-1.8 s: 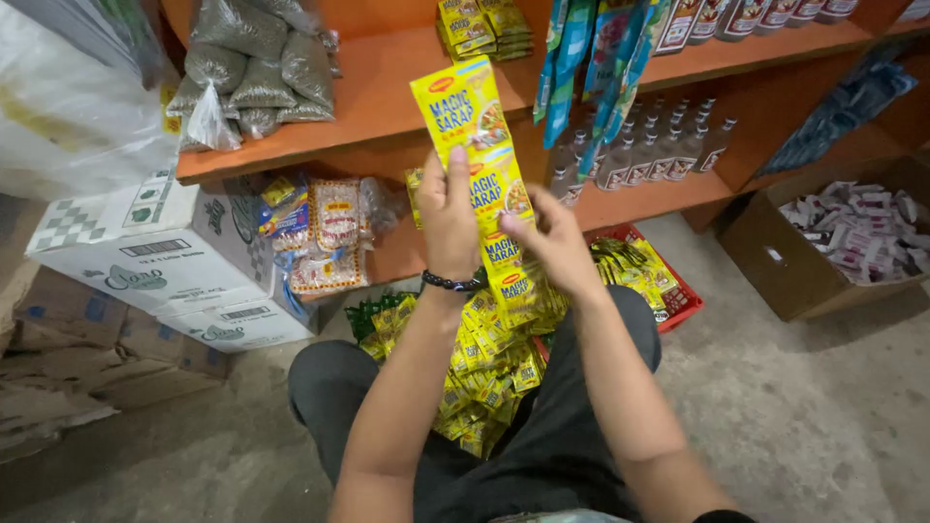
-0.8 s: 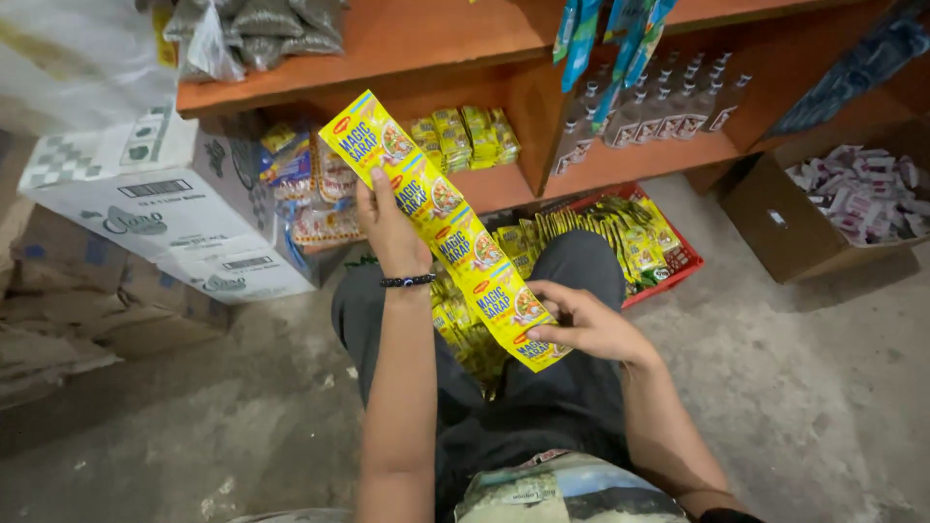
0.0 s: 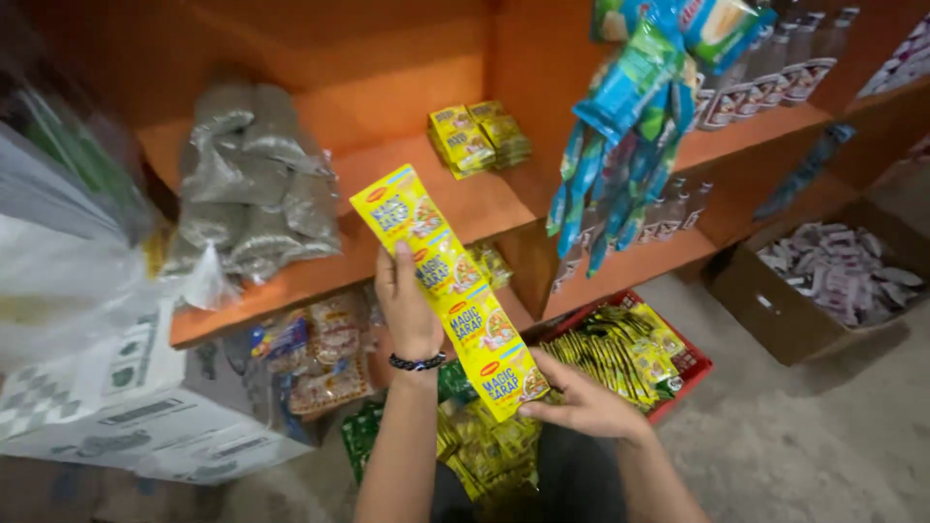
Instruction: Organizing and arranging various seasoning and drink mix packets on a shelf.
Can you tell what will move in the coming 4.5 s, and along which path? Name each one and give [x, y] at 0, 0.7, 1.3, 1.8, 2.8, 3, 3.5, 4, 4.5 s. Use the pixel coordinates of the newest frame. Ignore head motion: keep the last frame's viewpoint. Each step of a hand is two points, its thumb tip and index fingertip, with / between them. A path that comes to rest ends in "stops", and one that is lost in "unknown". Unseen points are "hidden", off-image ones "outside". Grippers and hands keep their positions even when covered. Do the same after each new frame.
yellow Magic Sarap sachet strip: [452, 291] [481, 344] [505, 368] [523, 380] [493, 371] [474, 346] [447, 290] [452, 280] [444, 288]
left hand: [401, 245]/[408, 230] [429, 308]/[438, 292] [474, 366]/[483, 357] [492, 391]/[508, 377] [483, 376]/[474, 368] [464, 349]/[457, 340] [440, 292]/[430, 283] [437, 259]/[435, 259] [442, 287]/[449, 281]
right hand: [523, 413]/[510, 352] [575, 427]/[566, 407] [551, 377]/[535, 359] [541, 358]/[540, 335] [509, 369]/[511, 358] [492, 355]/[494, 340] [471, 306]/[466, 295] [461, 285]/[460, 272] [449, 296]/[449, 289]

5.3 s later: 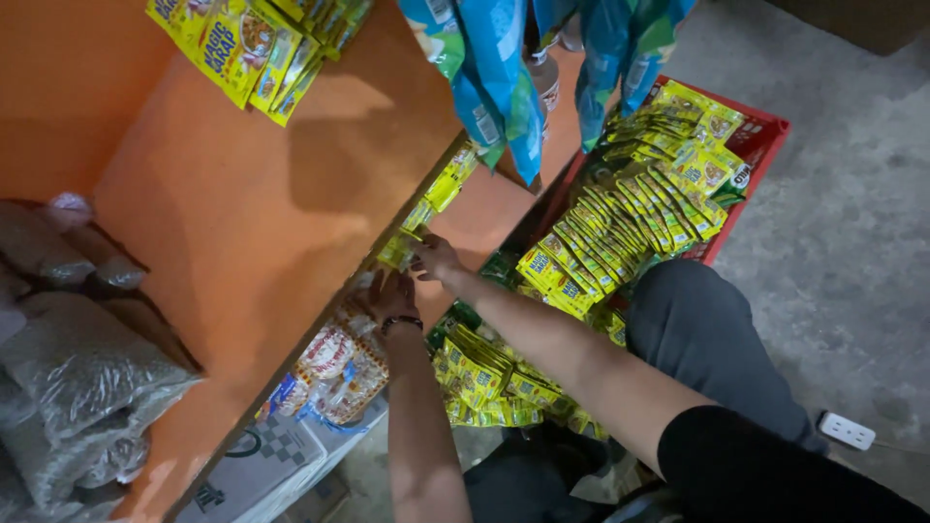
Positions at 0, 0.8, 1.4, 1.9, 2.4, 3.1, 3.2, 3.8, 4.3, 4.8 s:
yellow Magic Sarap sachet strip: [400, 248] [428, 279] [414, 271] [412, 272] [396, 259] [366, 247] stops
yellow Magic Sarap sachet strip: [232, 44] [232, 44] [232, 44] [232, 44] [232, 44] [232, 44] [182, 41] [179, 39] [232, 222] [452, 378]
left hand: [363, 282]/[383, 261] [365, 273]/[380, 253] [378, 263]/[369, 258] [362, 267]/[365, 260] [356, 288]/[370, 277] [189, 100]/[196, 83] [176, 65]/[210, 37] [162, 63]/[227, 65] [308, 236]/[308, 240] [589, 472]/[574, 460]
right hand: [409, 241]/[412, 238] [459, 284]/[456, 264] [424, 278]/[424, 260] [411, 273]/[414, 256] [399, 267]/[402, 240] [278, 59]/[239, 3] [279, 67]/[236, 12] [252, 70]/[256, 27] [341, 218]/[342, 188] [484, 323]/[460, 329]

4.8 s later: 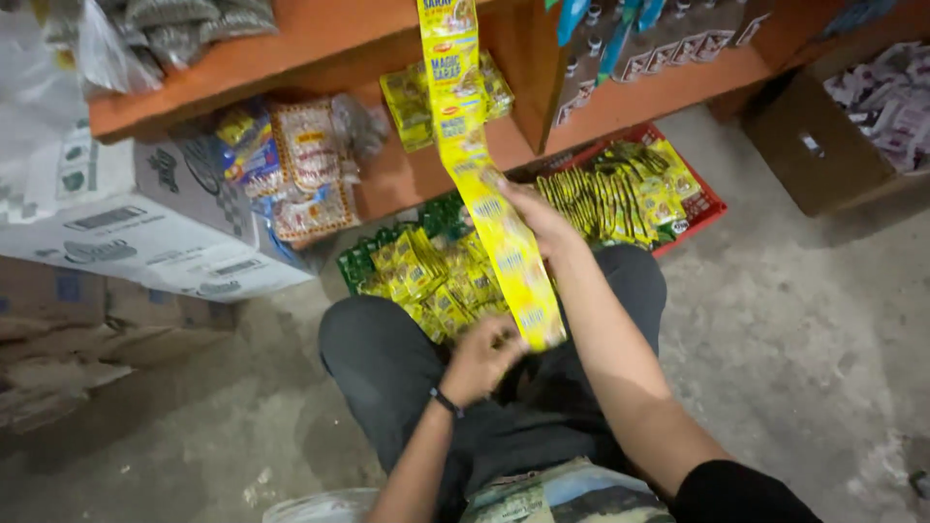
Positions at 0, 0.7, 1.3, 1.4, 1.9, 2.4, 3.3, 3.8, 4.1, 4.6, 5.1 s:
yellow Magic Sarap sachet strip: [474, 167] [521, 200] [525, 322] [540, 336] [518, 275] [494, 251] [454, 276] [460, 280] [433, 276] [418, 289] [436, 279]
left hand: [516, 335]/[509, 325] [544, 359]/[556, 348] [524, 333]/[530, 316] [557, 382]/[565, 352] [497, 284]/[471, 243] [480, 271]/[484, 264] [420, 259]/[431, 248] [451, 263]/[451, 251] [421, 263]/[416, 248] [378, 271]/[376, 257] [411, 266]/[409, 249]
right hand: [500, 177]/[476, 184] [592, 253]/[531, 264] [560, 322]/[518, 313] [573, 281]/[527, 287] [556, 246]/[533, 241] [546, 219]/[524, 214] [493, 293]/[481, 294] [483, 285]/[473, 288] [483, 317]/[479, 315] [516, 343]/[505, 333] [518, 311]/[500, 290]

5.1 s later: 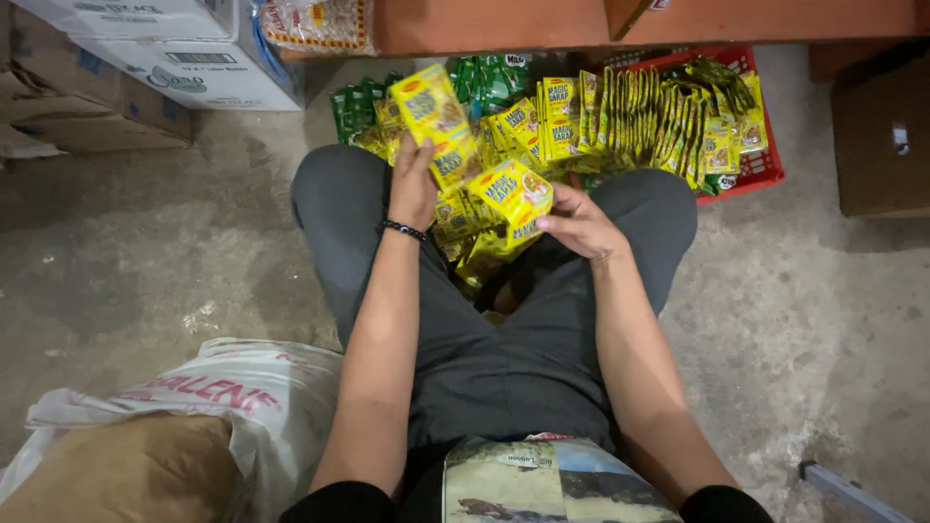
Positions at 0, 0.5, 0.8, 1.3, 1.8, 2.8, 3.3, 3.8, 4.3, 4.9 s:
yellow Magic Sarap sachet strip: [468, 163] [501, 169] [508, 171] [511, 168] [508, 173] [436, 176] [443, 179] [465, 178] [478, 164] [498, 167]
left hand: [427, 142]/[429, 120] [468, 162]/[479, 146] [479, 167]/[492, 156] [490, 169]/[502, 157] [497, 173]/[484, 153] [395, 147]/[402, 132] [386, 143]/[389, 127] [414, 145]/[413, 124] [452, 154]/[456, 137] [473, 164]/[478, 146]
right hand: [538, 226]/[525, 197] [531, 181]/[525, 153] [536, 166]/[537, 140] [536, 153]/[544, 136] [526, 155]/[543, 128] [510, 262]/[500, 250] [536, 267]/[521, 253] [539, 247]/[519, 220] [516, 203]/[507, 185] [524, 168]/[519, 151]

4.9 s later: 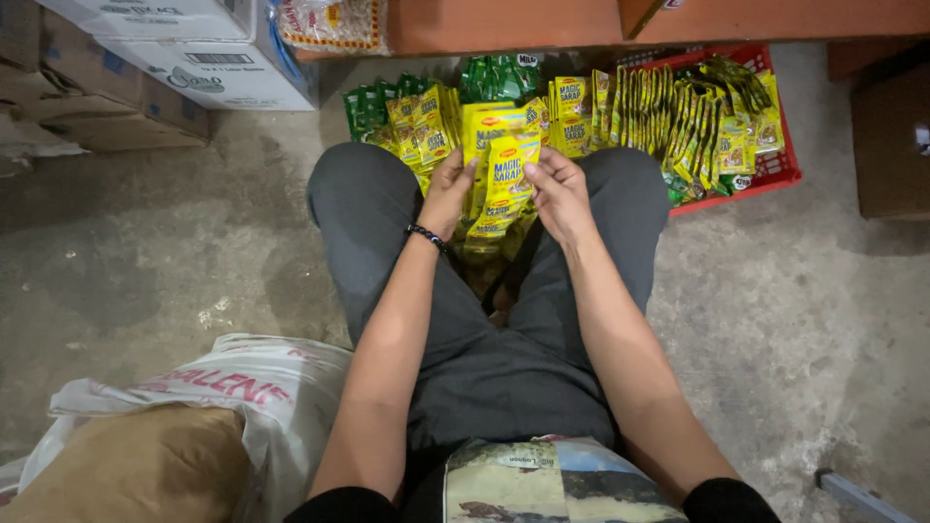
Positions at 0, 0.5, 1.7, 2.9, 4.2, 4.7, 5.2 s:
yellow Magic Sarap sachet strip: [501, 166] [509, 178] [499, 184] [432, 170] [499, 164] stops
left hand: [476, 163]/[481, 145] [489, 175]/[496, 158] [499, 175]/[491, 162] [365, 107]/[370, 102] [468, 151]/[462, 130] [482, 147]/[486, 140] [474, 142]/[475, 143]
right hand: [527, 167]/[522, 150] [534, 159]/[537, 141] [523, 153]/[519, 151] [509, 261]/[492, 242] [527, 181]/[519, 145] [523, 154]/[541, 129] [524, 153]/[535, 136]

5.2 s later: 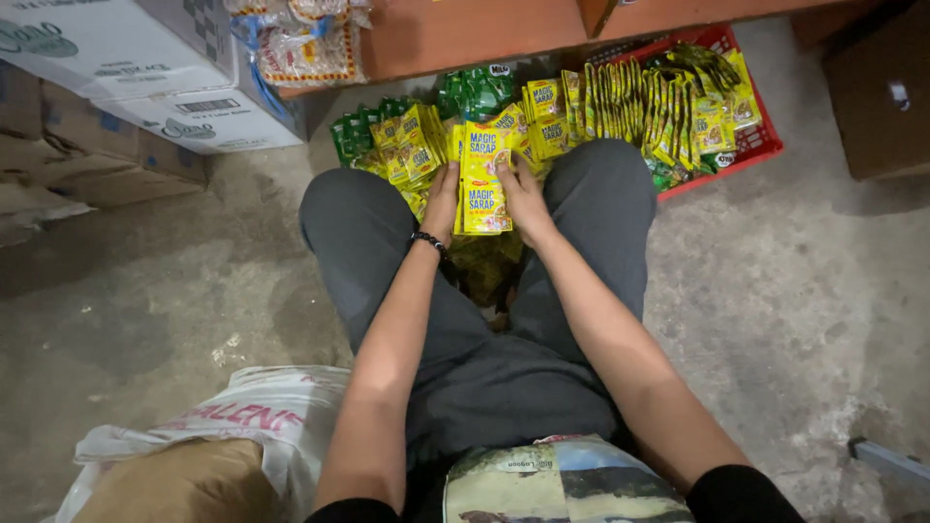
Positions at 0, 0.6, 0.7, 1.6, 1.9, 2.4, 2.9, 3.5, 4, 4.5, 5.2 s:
yellow Magic Sarap sachet strip: [484, 179] [458, 177] [455, 164] [511, 65] [514, 44] [516, 32] [519, 27] [537, 5] outside outside outside
left hand: [451, 163]/[455, 163] [440, 165]/[448, 167] [437, 154]/[447, 156] [498, 55]/[511, 48] [507, 41]/[522, 40] [508, 30]/[512, 15] [510, 61]/[506, 40] [543, 40]/[535, 5] [451, 63]/[440, 15] [536, 41]/outside [508, 101]/[496, 51]
right hand: [500, 167]/[510, 150] [475, 176]/[482, 166] [479, 177]/[482, 171] [544, 90]/[537, 90] [543, 73]/[544, 74] [538, 51]/[546, 49] [544, 59]/[541, 59] [536, 61]/[551, 44] [538, 42]/[555, 29] [513, 29]/[546, 12] [521, 64]/[515, 48]

